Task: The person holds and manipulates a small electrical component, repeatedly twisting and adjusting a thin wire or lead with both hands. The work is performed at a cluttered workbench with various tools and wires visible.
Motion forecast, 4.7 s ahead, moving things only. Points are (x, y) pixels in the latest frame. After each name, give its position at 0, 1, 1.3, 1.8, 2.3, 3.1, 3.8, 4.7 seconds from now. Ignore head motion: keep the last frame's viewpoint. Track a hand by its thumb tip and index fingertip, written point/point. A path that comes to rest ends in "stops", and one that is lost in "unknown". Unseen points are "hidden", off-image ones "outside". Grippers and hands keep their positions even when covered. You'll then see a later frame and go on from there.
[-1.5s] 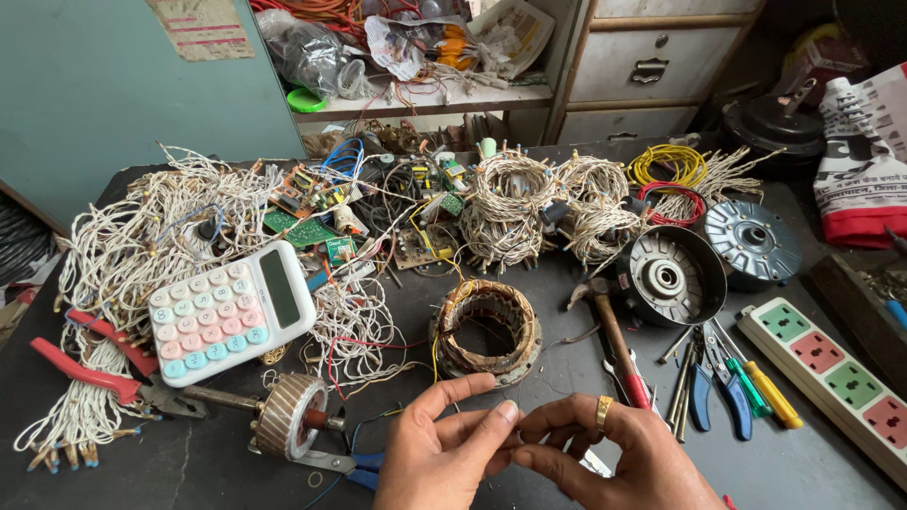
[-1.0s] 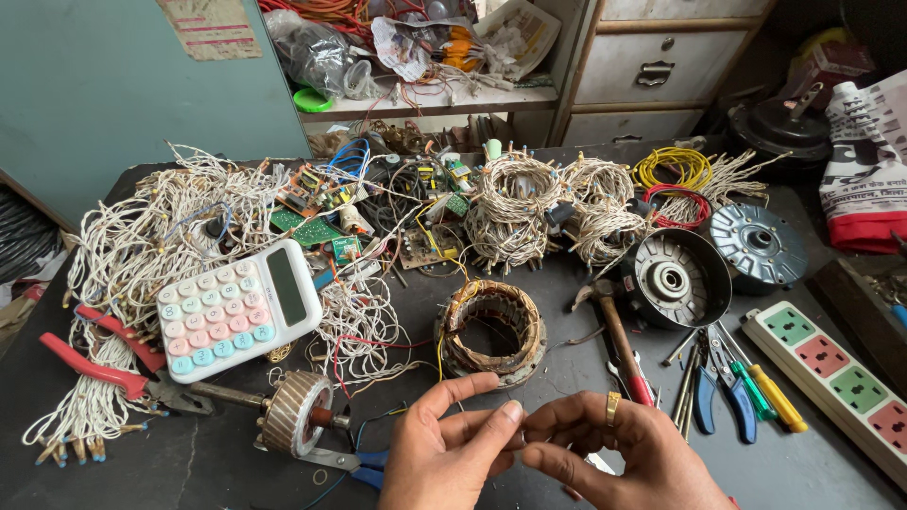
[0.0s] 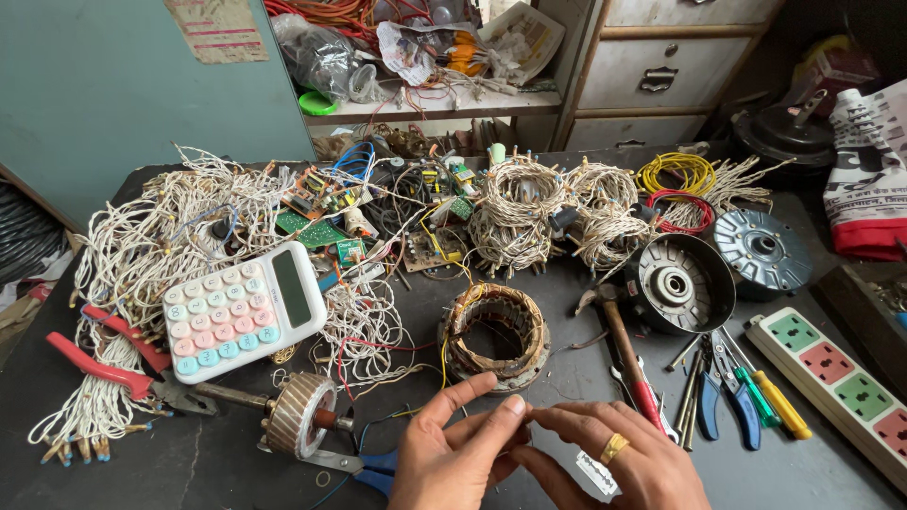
steel razor blade: (597, 472) (592, 464) (592, 463) (586, 466) (538, 427) hidden hidden (534, 420)
thin stator lead wire: (526, 418) (530, 417) (527, 412) (519, 418) (507, 428) (503, 432) (507, 445) (500, 431)
left hand: (512, 395)/(498, 386) (515, 392)/(495, 382) (514, 399)/(515, 393) (522, 424)/(505, 397) (518, 442)/(499, 403) (523, 469)/(498, 401) (519, 478)/(446, 386) (526, 486)/(455, 383)
right hand: (532, 454)/(543, 420) (592, 462)/(592, 443) (594, 478)/(605, 440) (592, 480)/(605, 458) (557, 448)/(543, 424) (527, 441)/(504, 423) (532, 451)/(517, 437) (554, 438)/(547, 413)

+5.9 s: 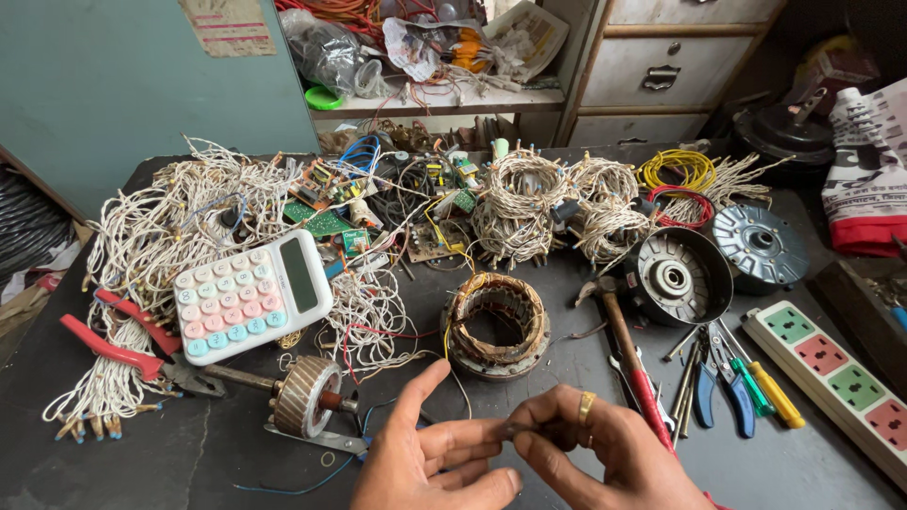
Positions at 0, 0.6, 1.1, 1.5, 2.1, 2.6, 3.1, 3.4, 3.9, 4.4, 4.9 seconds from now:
steel razor blade: (512, 429) (513, 407) (608, 414) (612, 439) (612, 439) (612, 439) (612, 439) (612, 439) (606, 442) (601, 443) (589, 452)
thin stator lead wire: (505, 432) (510, 420) (477, 405) (517, 397) (530, 420) (531, 426) (532, 404) (533, 402) (532, 407) (519, 408) (514, 417)
left hand: (504, 467)/(437, 366) (509, 462)/(444, 363) (485, 425)/(475, 383) (507, 386)/(508, 390) (518, 393)/(510, 388) (519, 391)/(508, 387) (513, 385)/(507, 379) (516, 383)/(508, 380) (512, 381)/(500, 378) (504, 385)/(502, 381) (516, 428)/(505, 395)
right hand: (527, 454)/(519, 438) (527, 432)/(519, 399) (613, 437)/(604, 421) (590, 430)/(599, 412) (540, 463)/(541, 428) (552, 457)/(549, 435) (543, 437)/(544, 408) (541, 415)/(544, 399) (563, 421)/(568, 399) (583, 454)/(595, 420) (596, 466)/(599, 447)

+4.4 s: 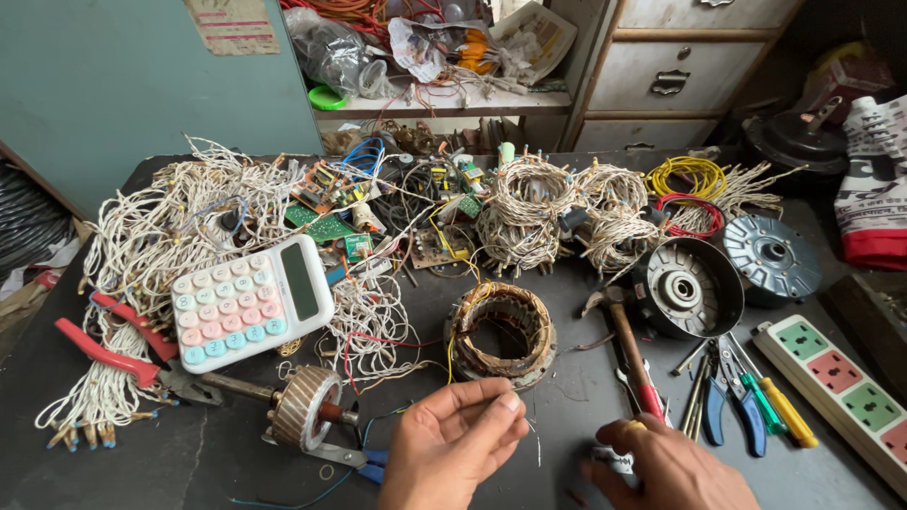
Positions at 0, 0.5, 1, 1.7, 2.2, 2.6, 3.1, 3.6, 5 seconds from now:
steel razor blade: (614, 460) (601, 468) (571, 454) (516, 428) (513, 431) (526, 419) (540, 406) hidden hidden
thin stator lead wire: (529, 421) (523, 429) (514, 428) (514, 433) (516, 435) stops
left hand: (513, 397)/(510, 391) (526, 442)/(514, 407) (527, 440)/(506, 411) (521, 446)/(487, 387) (520, 443)/(465, 372) (523, 446)/(454, 365) (537, 466)/(456, 367) (533, 463)/(449, 359) (525, 475)/(442, 372)
right hand: (592, 467)/(604, 432) (605, 480)/(608, 460) (600, 487)/(614, 466) (544, 452)/(532, 419) (533, 439)/(513, 415) (531, 445)/(520, 429) (556, 429)/(543, 405) (541, 448)/(527, 432) (534, 456)/(523, 433)

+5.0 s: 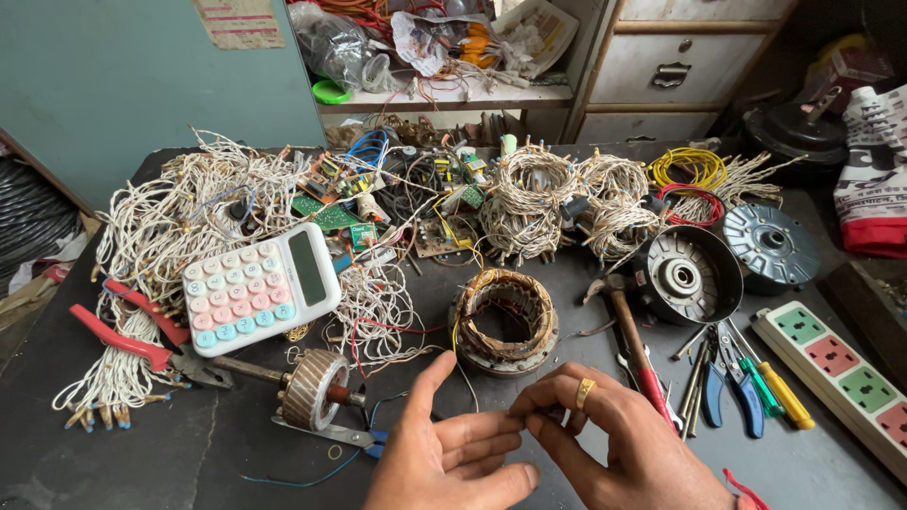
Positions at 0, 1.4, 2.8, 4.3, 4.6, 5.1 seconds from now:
thin stator lead wire: (520, 422) (538, 418) (536, 409) stops
left hand: (524, 457)/(442, 360) (528, 389)/(490, 365) (521, 380)/(480, 366) (514, 374)/(469, 366) (515, 374)/(467, 368) (524, 383)/(486, 374)
right hand: (534, 439)/(523, 417) (563, 458)/(566, 430) (551, 403)/(550, 434) (543, 428)/(544, 403) (533, 412)/(534, 406) (542, 414)/(533, 434)

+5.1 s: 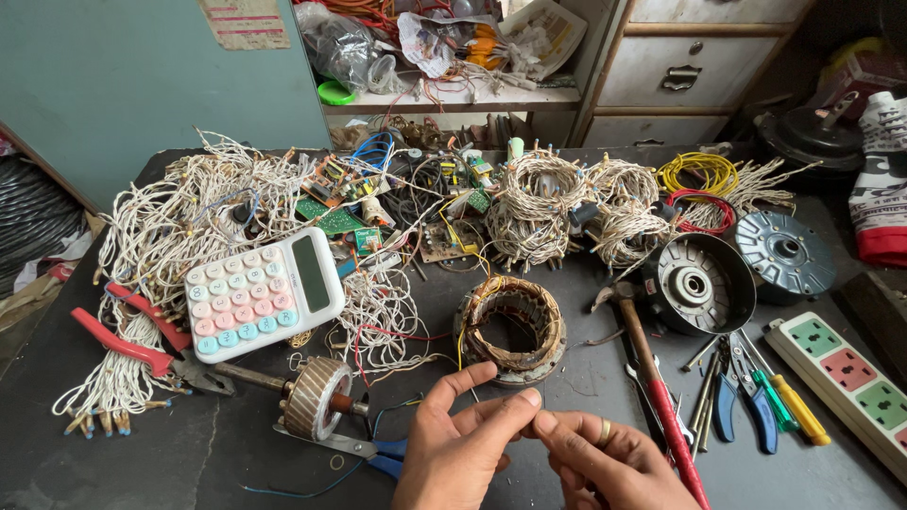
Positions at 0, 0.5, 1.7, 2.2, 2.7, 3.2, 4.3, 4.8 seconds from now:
steel razor blade: hidden (606, 480) (539, 408) (551, 405) (562, 402) (540, 405) hidden (544, 403)
thin stator lead wire: (539, 411) (545, 406) (536, 411) (535, 414) (519, 418) (536, 406) (533, 420) (539, 411)
left hand: (530, 390)/(491, 380) (531, 401)/(505, 384) (533, 411)/(486, 367) (539, 430)/(475, 366) (538, 446)/(486, 382) (409, 344)/(463, 377) (393, 351)/(460, 387) (398, 345)/(462, 378)
right hand: (548, 420)/(539, 441) (607, 496)/(609, 452) (558, 438)/(542, 402) (559, 442)/(543, 414) (569, 429)/(568, 402) (558, 428)/(541, 402) (554, 443)/(542, 422) (564, 421)/(553, 399)

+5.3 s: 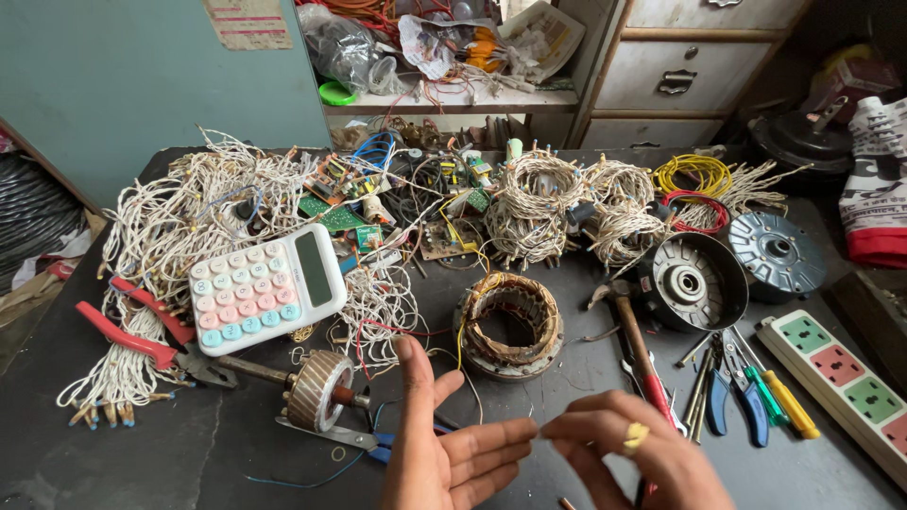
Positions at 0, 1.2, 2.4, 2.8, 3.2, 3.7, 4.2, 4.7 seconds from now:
steel razor blade: (543, 435) hidden (616, 473) stops
thin stator lead wire: (530, 418) (537, 404) (540, 402) (547, 403) (545, 402) (539, 394) (539, 396) (546, 391)
left hand: (399, 349)/(448, 387) (396, 334)/(462, 375) (526, 383)/(512, 382) (528, 381)/(514, 380) (528, 382)/(514, 382) (528, 381)/(515, 377) (533, 381)/(513, 380) (529, 379)/(504, 372)
right hand: (566, 446)/(553, 432) (565, 414)/(546, 396) (556, 443)/(564, 416) (565, 430)/(562, 410) (562, 422)/(560, 398) (547, 415)/(552, 398) (559, 423)/(566, 410) (580, 400)/(571, 407)

